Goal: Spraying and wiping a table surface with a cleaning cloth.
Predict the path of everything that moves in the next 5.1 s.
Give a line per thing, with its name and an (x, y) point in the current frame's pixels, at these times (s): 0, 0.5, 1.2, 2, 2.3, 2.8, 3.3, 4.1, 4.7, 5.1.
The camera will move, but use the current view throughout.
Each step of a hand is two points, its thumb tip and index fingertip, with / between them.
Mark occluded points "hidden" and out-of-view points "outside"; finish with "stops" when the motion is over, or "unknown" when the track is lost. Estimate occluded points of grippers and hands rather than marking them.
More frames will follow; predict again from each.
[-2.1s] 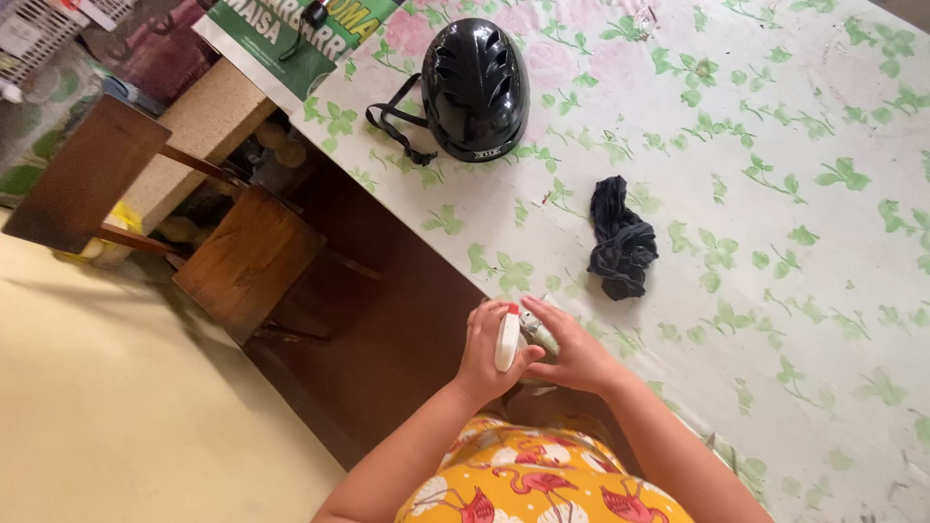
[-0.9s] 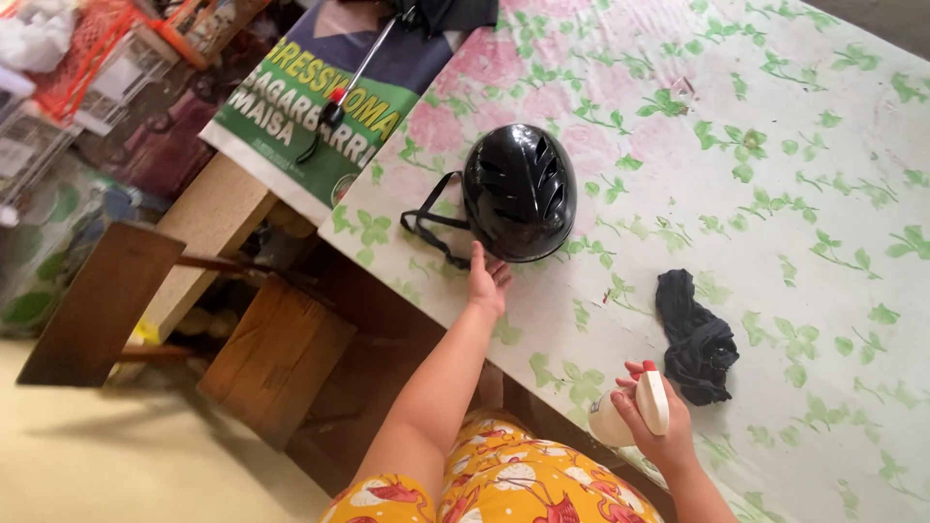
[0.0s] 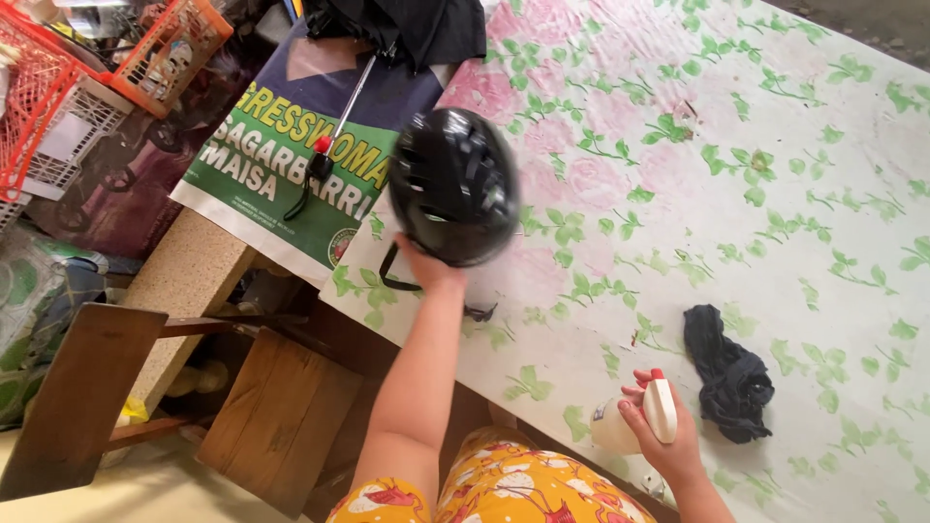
black helmet: (453, 186) (301, 135) (335, 122) stops
white spray bottle with red nozzle: (636, 418) (657, 437) (603, 383) (596, 399) (584, 399) (549, 414) (440, 385) (410, 342) (405, 326) (395, 300)
dark cleaning cloth: (728, 376) (728, 376) (728, 376) (728, 376) (728, 376) (728, 376) (728, 376) (631, 332) (631, 346) (631, 346)
left hand: (397, 234)/(417, 204) (269, 180)/(297, 188) (500, 327)/(494, 315) (513, 342)/(509, 328) (589, 444)/(577, 356) (567, 403)/(561, 367) (454, 356)/(452, 336) (427, 330)/(431, 312) (418, 313)/(421, 296) (407, 285)/(408, 260)
right hand: (623, 405)/(640, 373) (646, 424)/(661, 397) (588, 368)/(595, 348) (582, 374)/(588, 365) (568, 383)/(587, 364) (533, 438)/(581, 384) (608, 405)/(629, 379) (599, 341)/(607, 330) (595, 352)/(601, 340) (596, 354)/(602, 341)

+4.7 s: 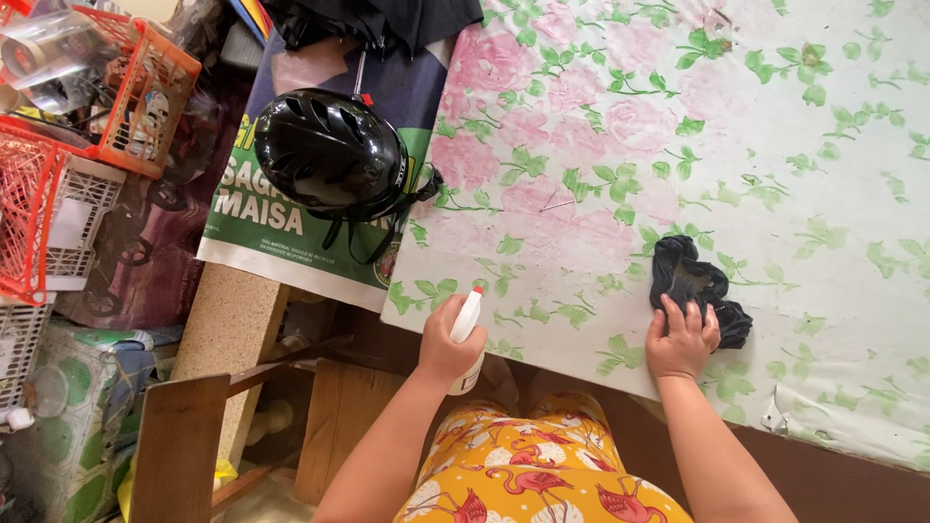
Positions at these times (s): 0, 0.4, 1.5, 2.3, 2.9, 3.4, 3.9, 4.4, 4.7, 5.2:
white spray bottle with red nozzle: (465, 341) (447, 317) (468, 285) (502, 214) (531, 215) (562, 246) (512, 305) (446, 334) (425, 340) (451, 353)
left hand: (475, 325)/(472, 306) (455, 298)/(447, 272) (475, 278)/(471, 248) (513, 194)/(508, 164) (544, 201)/(542, 172) (580, 241)/(581, 215) (527, 295)/(531, 272) (459, 319)/(457, 297) (435, 323)/(432, 308) (463, 343)/(466, 325)

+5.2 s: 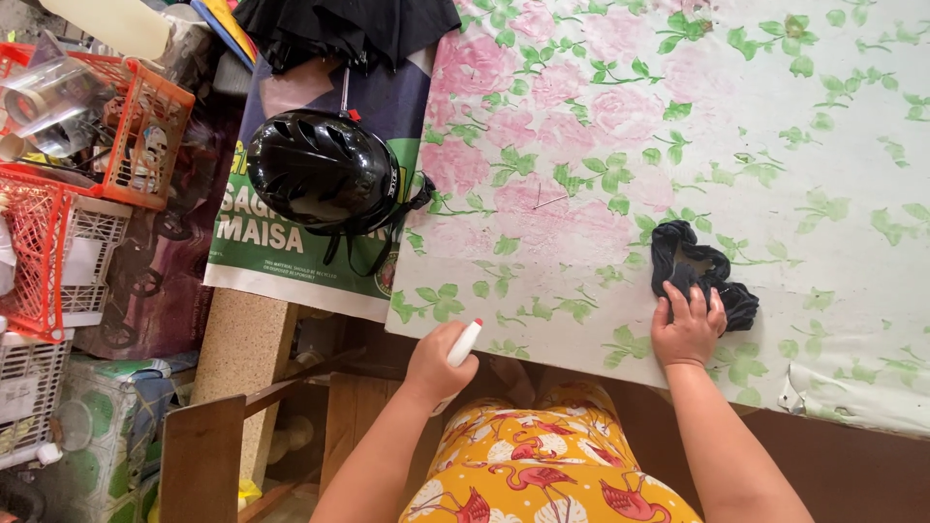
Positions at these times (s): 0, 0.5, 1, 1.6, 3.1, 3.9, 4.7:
white spray bottle with red nozzle: (455, 362) (486, 352) (447, 296) (452, 297) (369, 360) (416, 308) (468, 284)
dark cleaning cloth: (699, 276) (699, 276) (695, 273) (638, 243) (442, 227) (514, 300) (585, 190)
left hand: (466, 351)/(467, 332) (497, 345)/(499, 329) (462, 282)/(444, 260) (481, 311)/(438, 276) (407, 359)/(356, 340) (448, 321)/(406, 285) (491, 304)/(454, 260)
right hand: (662, 298)/(665, 284) (662, 298)/(664, 283) (658, 295)/(669, 277) (598, 259)/(614, 222) (434, 252)/(415, 236) (515, 337)/(492, 314) (553, 215)/(558, 194)

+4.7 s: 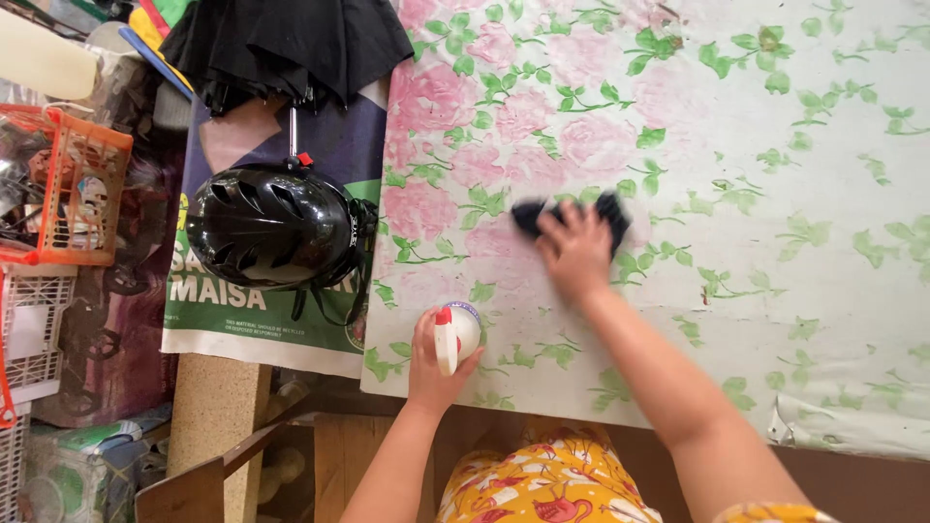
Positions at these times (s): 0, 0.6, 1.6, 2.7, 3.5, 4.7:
white spray bottle with red nozzle: (455, 334) (459, 340) (356, 338) (453, 207) (447, 213) (432, 235)
dark cleaning cloth: (571, 221) (615, 296) (435, 380) (569, 125) (473, 121) outside
left hand: (481, 351)/(438, 312) (485, 356)/(442, 317) (407, 332)/(334, 312) (480, 218)/(432, 183) (473, 223)/(426, 182) (456, 239)/(412, 207)
right hand: (539, 244)/(542, 220) (595, 313)/(592, 285) (428, 401)/(418, 396) (525, 149)/(519, 123) (468, 162)/(447, 146) outside

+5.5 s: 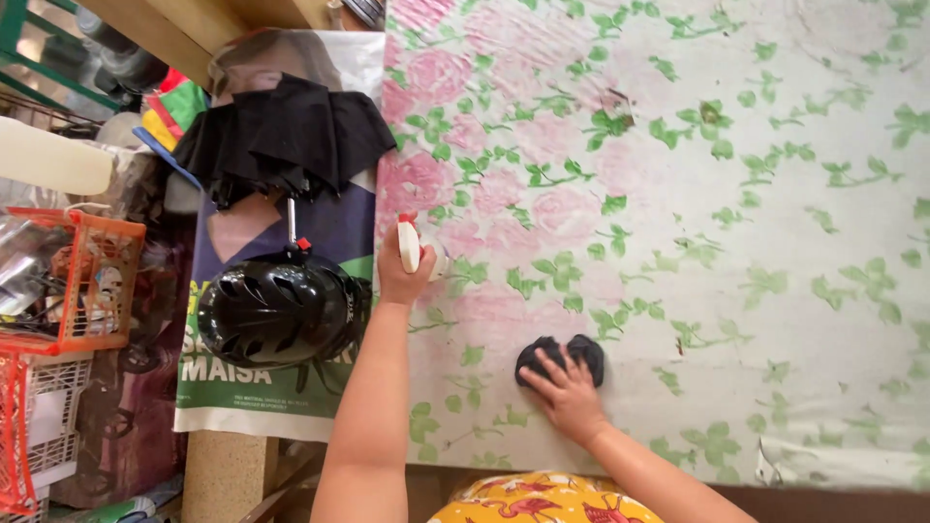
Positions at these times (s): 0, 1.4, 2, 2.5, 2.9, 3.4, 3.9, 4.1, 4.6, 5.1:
white spray bottle with red nozzle: (420, 253) (481, 450) (518, 452) (507, 452) (502, 452) (524, 441) (537, 428) (540, 430) (539, 449) (523, 476)
dark cleaning cloth: (561, 363) (657, 409) (724, 316) (509, 376) (636, 182) (531, 380) (702, 202) (710, 188) (599, 364) (732, 375)
left hand: (432, 246)/(398, 211) (498, 435)/(496, 399) (528, 451)/(531, 416) (518, 453)/(514, 413) (516, 451)/(508, 412) (536, 440)/(530, 402) (546, 429)/(544, 389) (549, 431)/(546, 392) (549, 449)/(545, 408) (540, 464)/(536, 437)
right hand: (539, 389)/(525, 365) (616, 415)/(623, 385) (671, 292)/(692, 270) (503, 417)/(485, 407) (588, 194)/(594, 168) (525, 425)/(504, 413) (667, 221)/(669, 195) (668, 196)/(674, 169) (573, 397)/(561, 372) (689, 386)/(699, 353)

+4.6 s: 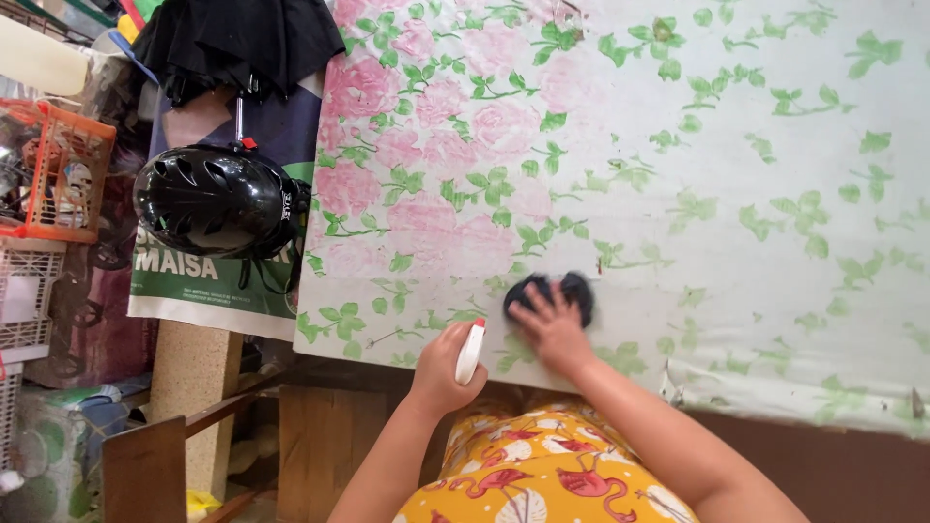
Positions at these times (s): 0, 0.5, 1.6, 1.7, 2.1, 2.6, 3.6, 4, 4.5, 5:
white spray bottle with red nozzle: (466, 362) (455, 392) (493, 345) (497, 335) (480, 316) (470, 305) (449, 280) (457, 275) (493, 172) (488, 184)
dark cleaning cloth: (549, 302) (676, 320) (555, 313) (539, 322) (590, 122) (596, 134) (554, 91) (559, 133) (601, 240) outside
left hand: (477, 364)/(477, 325) (472, 382)/(472, 358) (507, 346)/(507, 307) (508, 332)/(505, 297) (493, 315)/(483, 279) (485, 303)/(470, 271) (473, 288)/(434, 254) (472, 270)/(435, 241) (515, 160)/(486, 139) (495, 181)/(473, 161)
right hand: (521, 332)/(511, 307) (634, 329)/(647, 297) (538, 347)/(515, 322) (526, 362)/(507, 351) (560, 147)/(555, 121) (564, 153)/(561, 128) (519, 115)/(516, 90) (526, 150)/(523, 129) (571, 259)/(562, 230) outside

